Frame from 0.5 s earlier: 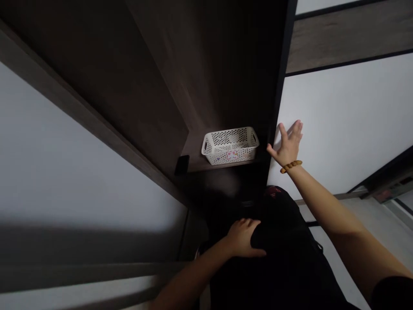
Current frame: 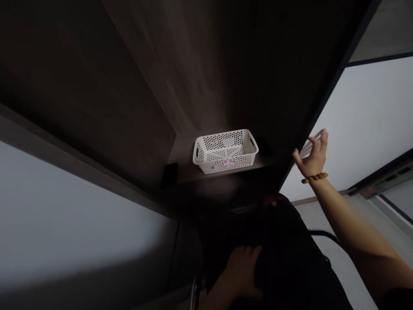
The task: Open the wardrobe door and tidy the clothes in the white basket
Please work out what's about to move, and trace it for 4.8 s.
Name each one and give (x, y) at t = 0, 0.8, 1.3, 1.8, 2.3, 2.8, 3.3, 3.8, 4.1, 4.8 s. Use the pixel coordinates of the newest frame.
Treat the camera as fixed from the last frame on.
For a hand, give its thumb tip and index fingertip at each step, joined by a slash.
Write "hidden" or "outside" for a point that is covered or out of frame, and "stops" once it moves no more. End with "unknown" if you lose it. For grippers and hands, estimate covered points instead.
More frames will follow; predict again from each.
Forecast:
white sliding wardrobe door with brown stripe: (368, 108) (390, 106) (329, 145) stops
white perforated plastic basket: (225, 152) (225, 152) (225, 152) (225, 152) (222, 152) (219, 143) (216, 135) (213, 130) (213, 127) (211, 124)
folded black garment: hidden hidden (263, 234) (225, 144) (223, 150) (220, 141) (218, 133) (215, 129) (214, 125) (213, 123)
left hand: (266, 303)/(261, 249) (250, 271)/(252, 240) (246, 257)/(252, 229) (216, 151)/(218, 136) (219, 157)/(207, 144) (217, 147)/(205, 138) (213, 136)/(202, 132) (210, 130)/(201, 126) (209, 128)/(201, 122) (211, 133)/(205, 124)
right hand: (294, 151)/(305, 137) (316, 143)/(322, 137) (284, 236)/(267, 210) (247, 144)/(248, 137) (231, 153)/(239, 136) (225, 146)/(229, 132) (222, 136)/(226, 125) (219, 129)/(223, 120) (218, 126)/(222, 117) (216, 124)/(221, 115)

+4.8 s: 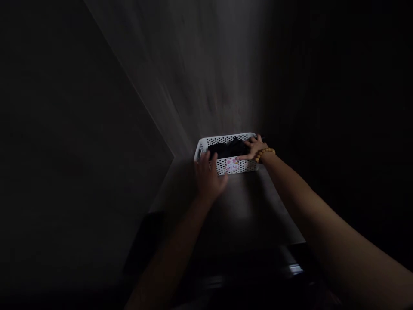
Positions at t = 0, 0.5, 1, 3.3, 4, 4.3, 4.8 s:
white perforated plastic basket: (227, 155) (227, 161) (260, 210) (260, 210) (260, 210) hidden hidden
folded black garment: (228, 149) (227, 152) (236, 152) (236, 152) hidden hidden hidden
left hand: (227, 176)/(219, 159) (249, 229)/(234, 205) (267, 298)/(247, 257) unknown
right hand: (236, 158)/(242, 143) (241, 176)/(247, 153) unknown

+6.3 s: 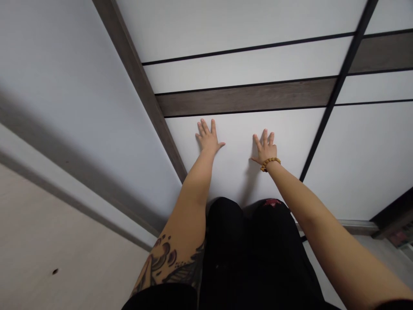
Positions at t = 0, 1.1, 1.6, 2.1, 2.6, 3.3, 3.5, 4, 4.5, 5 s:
white sliding wardrobe door with brown stripe: (247, 114) (239, 112) (239, 112) (239, 112) (238, 114) (238, 114) (242, 112) (239, 114) (242, 117) (238, 117)
left hand: (225, 143)/(211, 119) (219, 139)/(205, 119) (208, 119)/(210, 138) (208, 126)/(210, 139) (215, 138)/(200, 113) (204, 138)/(189, 116) (201, 141)/(188, 119) unknown
right hand: (251, 158)/(255, 134) (242, 157)/(249, 135) (250, 128)/(246, 149) (258, 121)/(257, 134) (252, 137)/(253, 109) (259, 137)/(262, 108) (264, 136)/(267, 109) (238, 146)/(242, 119) (238, 149)/(241, 123) (212, 158)/(216, 136)

